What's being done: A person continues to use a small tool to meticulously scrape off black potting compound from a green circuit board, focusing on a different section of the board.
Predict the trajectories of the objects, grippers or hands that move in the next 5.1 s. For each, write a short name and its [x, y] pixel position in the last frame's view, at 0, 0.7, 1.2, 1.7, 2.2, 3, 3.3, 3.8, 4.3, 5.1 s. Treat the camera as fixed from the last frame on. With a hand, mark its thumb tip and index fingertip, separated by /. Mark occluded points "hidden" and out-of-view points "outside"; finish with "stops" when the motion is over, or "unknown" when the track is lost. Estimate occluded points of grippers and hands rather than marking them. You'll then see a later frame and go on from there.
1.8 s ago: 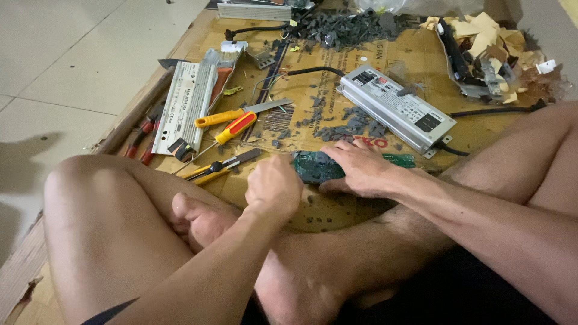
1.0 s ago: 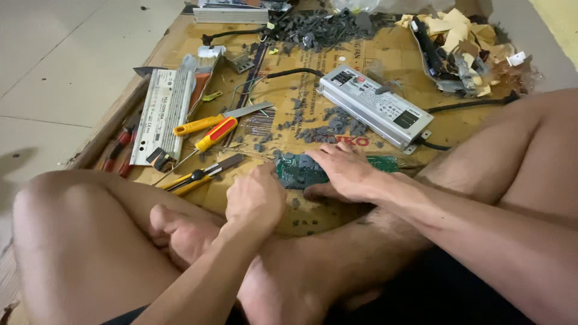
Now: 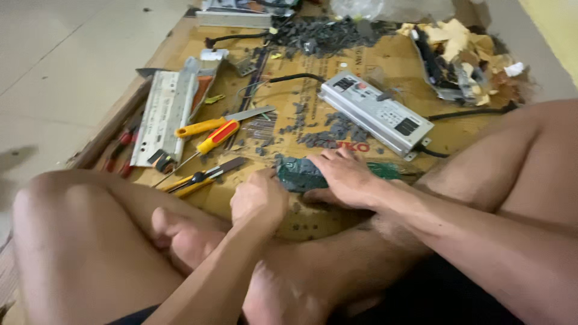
left hand: [272, 179]/[281, 178] [273, 178]/[279, 175] [269, 182]/[277, 186] [266, 172]/[275, 175] [275, 181]/[277, 179] [274, 179]/[285, 184] [274, 178]/[284, 182] [272, 184]/[281, 187] [259, 183]/[262, 186] [290, 191]/[294, 187]
right hand: [303, 195]/[309, 158] [299, 194]/[308, 157] [302, 196]/[310, 159] [314, 199]/[322, 165] [315, 196]/[324, 164] [314, 198]/[323, 165] [312, 197]/[323, 164] [324, 192]/[322, 163] [316, 195]/[323, 164] [311, 197]/[320, 166]

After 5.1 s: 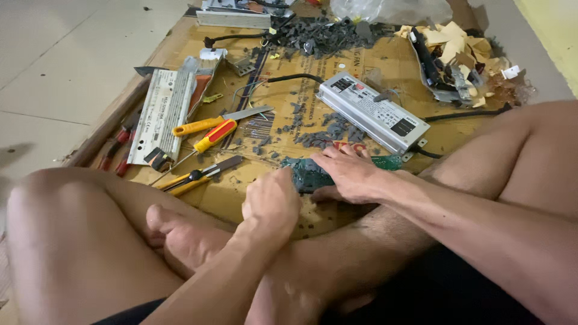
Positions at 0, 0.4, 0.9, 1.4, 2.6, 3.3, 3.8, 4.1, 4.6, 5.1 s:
left hand: [287, 190]/[291, 186] [286, 178]/[295, 178] [284, 186]/[295, 182] [287, 193]/[297, 189] [293, 188]/[301, 183] [295, 180]/[300, 173] [288, 180]/[294, 181] [284, 184]/[295, 181] [280, 182]/[289, 189] [283, 180]/[289, 178]

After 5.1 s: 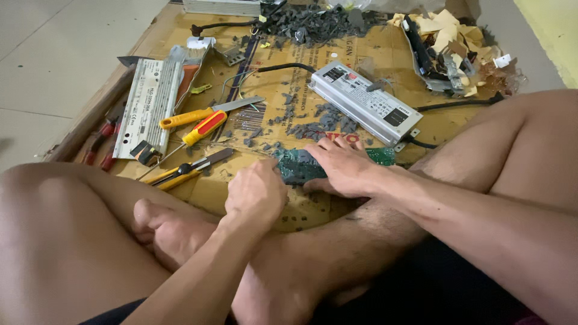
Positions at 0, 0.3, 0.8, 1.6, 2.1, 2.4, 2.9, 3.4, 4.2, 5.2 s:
small metal scraping tool: [276, 160] [281, 159] [278, 158] [280, 164] [282, 167] [294, 159] [298, 161] [293, 166] [283, 176] [287, 169]
left hand: [275, 172]/[281, 170] [278, 167]/[283, 167] [268, 177]/[274, 177] [289, 172]/[298, 179] [280, 174]/[283, 179] [288, 170]/[294, 177] [296, 169]/[298, 167] [298, 168]/[306, 175] [272, 188]/[283, 189] [280, 190]/[290, 184]
right hand: [301, 186]/[309, 154] [295, 185]/[309, 152] [305, 185]/[311, 150] [321, 172]/[307, 147] [312, 186]/[320, 151] [322, 183]/[331, 154] [337, 167]/[322, 156] [320, 141]/[326, 146] [304, 181]/[319, 146] [311, 172]/[331, 149]

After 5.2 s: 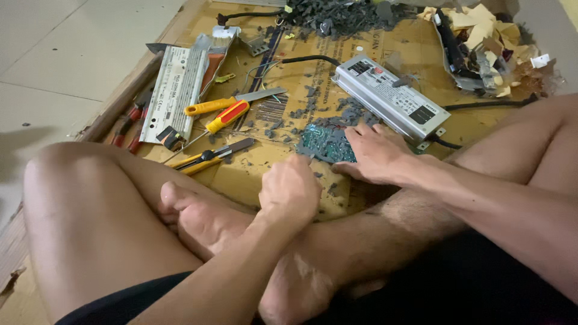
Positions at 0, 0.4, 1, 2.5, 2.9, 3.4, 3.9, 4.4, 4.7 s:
small metal scraping tool: [310, 160] [315, 151] [308, 149] [307, 141] [308, 142] [309, 141] [300, 148] [291, 157] [292, 164]
left hand: [302, 180]/[311, 175] [307, 174]/[309, 174] [301, 165]/[306, 166] [307, 165]/[309, 161] [302, 158]/[309, 157] [299, 163]/[299, 164] [297, 129]/[293, 133] [282, 166]/[287, 163] [281, 177]/[290, 177]
right hand: [333, 164]/[354, 143] [333, 162]/[354, 136] [334, 160]/[355, 133] [341, 158]/[358, 139] [344, 156]/[357, 140] [354, 159]/[359, 139] [339, 139]/[358, 133] [311, 157]/[322, 123] [309, 140]/[308, 137]

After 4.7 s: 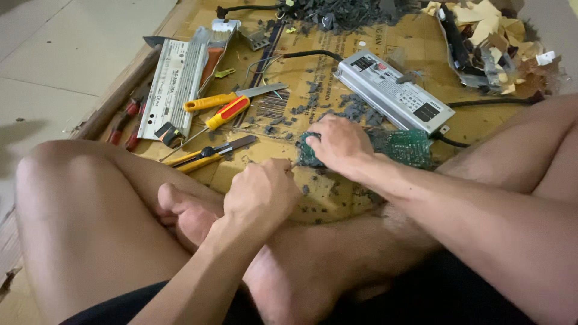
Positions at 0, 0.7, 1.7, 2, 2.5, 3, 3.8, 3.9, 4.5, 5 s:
small metal scraping tool: [294, 163] [298, 163] [301, 162] [299, 162] [301, 161] [302, 162] [302, 153] [304, 153] [303, 154] [278, 151]
left hand: [283, 177]/[292, 176] [285, 174]/[296, 177] [290, 173]/[299, 172] [292, 172]/[298, 168] [290, 171]/[298, 171] [290, 171]/[298, 177] [292, 158]/[302, 163] [293, 161]/[302, 165] [294, 165]/[298, 167] [272, 157]/[281, 164]
right hand: [311, 138]/[310, 135] [318, 163]/[323, 130] [316, 161]/[323, 129] [314, 160]/[323, 128] [317, 161]/[324, 131] [317, 160]/[323, 131] [331, 147]/[323, 131] [318, 159]/[325, 132] [315, 159]/[327, 130] [321, 157]/[325, 128]

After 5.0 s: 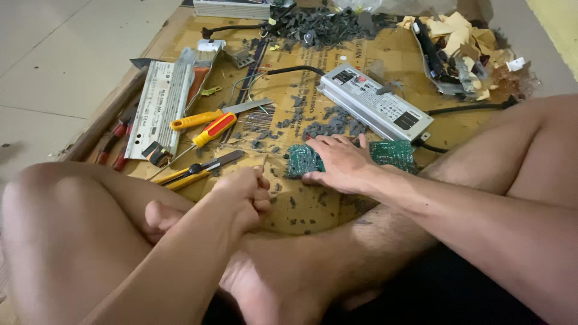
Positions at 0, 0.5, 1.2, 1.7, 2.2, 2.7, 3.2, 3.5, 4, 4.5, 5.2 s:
small metal scraping tool: [263, 166] [282, 166] [300, 171] [300, 173] [298, 170] [298, 171] [299, 171] [301, 170] [297, 167] [297, 165] [297, 176]
left hand: [257, 173]/[266, 179] [280, 176]/[282, 174] [282, 188]/[290, 194] [284, 188]/[297, 191] [295, 180]/[301, 174] [291, 176]/[298, 180] [288, 181]/[293, 188] [294, 183]/[302, 181] [293, 179]/[302, 176] [294, 171]/[298, 171] [290, 187]/[297, 187]
right hand: [305, 170]/[308, 141] [302, 172]/[317, 140] [308, 175]/[317, 145] [317, 177]/[311, 144] [315, 173]/[315, 143] [310, 169]/[319, 143] [311, 173]/[320, 144] [317, 169]/[320, 146] [304, 176]/[316, 145] [311, 164]/[314, 141] [304, 168]/[316, 141]

